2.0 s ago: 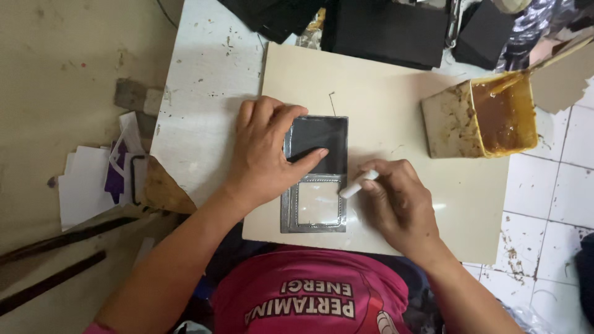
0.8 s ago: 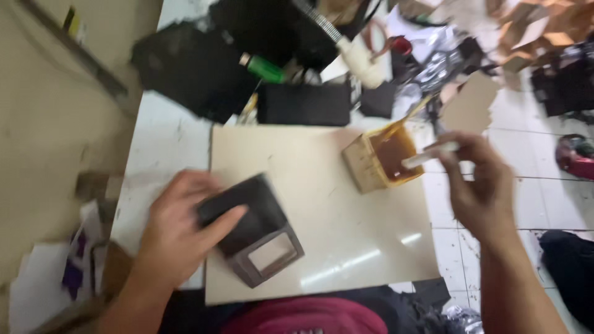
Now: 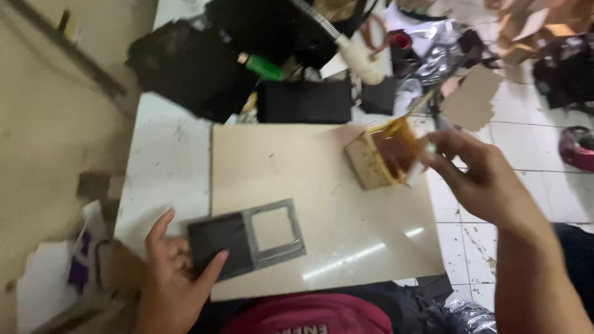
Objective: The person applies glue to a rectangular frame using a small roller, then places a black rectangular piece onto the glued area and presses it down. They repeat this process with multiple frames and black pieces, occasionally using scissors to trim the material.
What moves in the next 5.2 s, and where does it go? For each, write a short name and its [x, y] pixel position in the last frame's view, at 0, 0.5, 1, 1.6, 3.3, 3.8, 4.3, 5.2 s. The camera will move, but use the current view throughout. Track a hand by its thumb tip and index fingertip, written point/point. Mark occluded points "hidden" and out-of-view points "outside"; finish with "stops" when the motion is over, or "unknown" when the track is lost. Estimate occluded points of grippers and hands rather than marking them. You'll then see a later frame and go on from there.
black wallet panel with clear window: [247, 240] [249, 240] [249, 241] [247, 241] [271, 228] stops
small white glue applicator stick: [420, 164] [299, 189] [297, 205] [317, 250] [415, 193] stops
plain black rectangular piece: hidden hidden hidden hidden hidden [246, 8] [272, 125] [280, 261]
left hand: [220, 262]/[174, 216] [229, 263]/[176, 216] [228, 262]/[176, 219] [224, 261]/[170, 220] [291, 90]/[291, 85] [262, 36]/[256, 31] [238, 139]/[243, 149] [230, 265]/[226, 286]
right hand: [426, 161]/[417, 153] [309, 187]/[303, 178] [307, 203]/[299, 193] [329, 253]/[317, 242] [408, 228]/[396, 214] unknown

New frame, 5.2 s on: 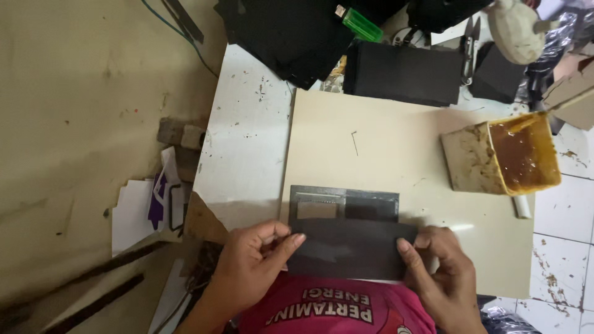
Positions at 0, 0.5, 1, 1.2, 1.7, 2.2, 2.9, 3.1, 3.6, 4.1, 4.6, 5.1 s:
plain black rectangular piece: [351, 249] [346, 221] [344, 221] [344, 221] [347, 220] [347, 218] [336, 214] [339, 214] [328, 217] [339, 218] [346, 219] [346, 220]
left hand: [302, 242]/[295, 262] [305, 214]/[293, 234] [304, 219]/[293, 238] [303, 219]/[291, 237] [307, 216]/[290, 233] [308, 242]/[300, 209] [310, 243]/[302, 214] [300, 240]/[302, 214] [272, 203]/[286, 187] [309, 214]/[312, 191] [419, 313]/[412, 221] [328, 303]/[322, 234]
right hand: [405, 252]/[414, 262] [392, 221]/[399, 228] [391, 222]/[404, 216] [392, 221]/[400, 209] [397, 221]/[402, 210] [395, 220]/[404, 209] [308, 193]/[347, 135] [337, 189]/[369, 136] [286, 209]/[301, 149] [371, 199]/[393, 136] [406, 196]/[417, 142] [354, 247]/[360, 172]

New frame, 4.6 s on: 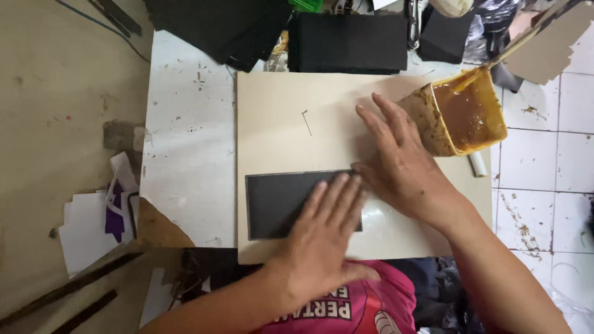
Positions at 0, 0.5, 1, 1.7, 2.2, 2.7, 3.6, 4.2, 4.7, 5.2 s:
black wallet panel with clear window: [303, 204] [303, 204] [303, 204] [303, 204] hidden hidden [425, 223] [457, 232] [444, 235] [441, 234]
plain black rectangular piece: [303, 205] [299, 206] [310, 204] [295, 223] [370, 229] [449, 242] [472, 236] [557, 321] [538, 321] [567, 323]
left hand: [385, 286]/[369, 198] [295, 292]/[278, 224] [275, 288]/[260, 252] [274, 286]/[264, 243] [320, 213]/[306, 181] [358, 212]/[351, 171] [395, 226]/[397, 184] [420, 253]/[410, 244] [412, 248]/[402, 240] [412, 245]/[405, 236]
right hand: [361, 173]/[361, 117] [310, 233]/[303, 155] [229, 235]/[217, 172] [375, 236]/[306, 145] outside/[513, 85] outside [445, 278]/[481, 248] [559, 246]/[580, 198] [548, 245]/[548, 202] [545, 249]/[552, 205]

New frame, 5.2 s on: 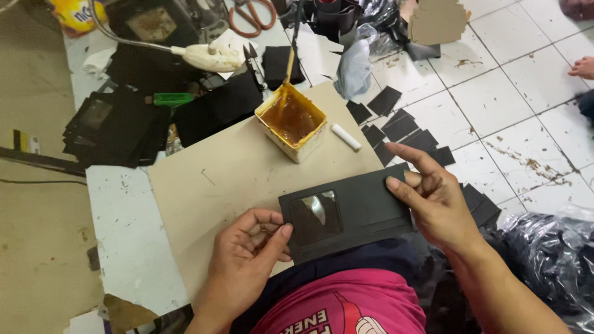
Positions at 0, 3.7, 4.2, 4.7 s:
black wallet panel with window and card slots: hidden [95, 142] [103, 138] [28, 139]
left hand: [291, 234]/[288, 230] [280, 203]/[266, 184] [139, 160]/[118, 138] [14, 167]/[16, 122]

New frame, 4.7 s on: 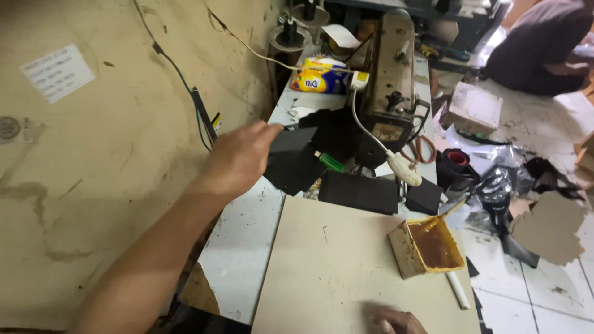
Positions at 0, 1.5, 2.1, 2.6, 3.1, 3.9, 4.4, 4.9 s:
black wallet panel with window and card slots: [288, 147] [330, 300] [329, 292] [314, 276] [321, 292] [321, 304] [320, 302] [319, 298]
large scissors with reddish handles: [420, 146] [420, 146] [420, 146] [426, 145] [405, 203] outside stops
left hand: [259, 152]/[282, 131] [301, 295]/[295, 254] [301, 294]/[293, 273] [300, 274]/[310, 260] [318, 273]/[330, 250] outside outside outside
right hand: [380, 325]/[370, 320] [503, 272]/[511, 267] [438, 163]/[441, 160] [427, 151]/[428, 146] outside outside outside outside

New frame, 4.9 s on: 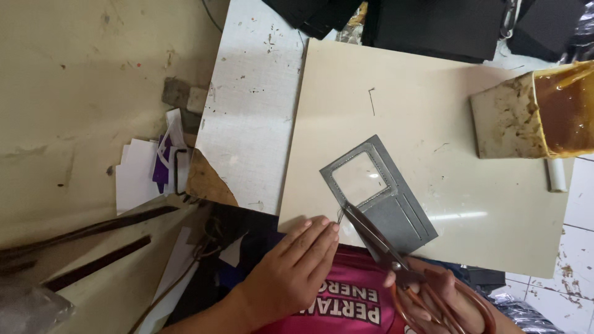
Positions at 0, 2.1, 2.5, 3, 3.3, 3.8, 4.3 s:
small white glue applicator stick: [556, 174] [556, 174] [556, 174] [586, 165] outside outside outside
black wallet panel with window and card slots: [379, 199] hidden [360, 170] [372, 182] [372, 183] [372, 184] [366, 184]
large scissors with reddish handles: [402, 268] outside outside stops
right hand: [447, 279]/[380, 289] outside outside [587, 164]/[591, 170] outside outside outside

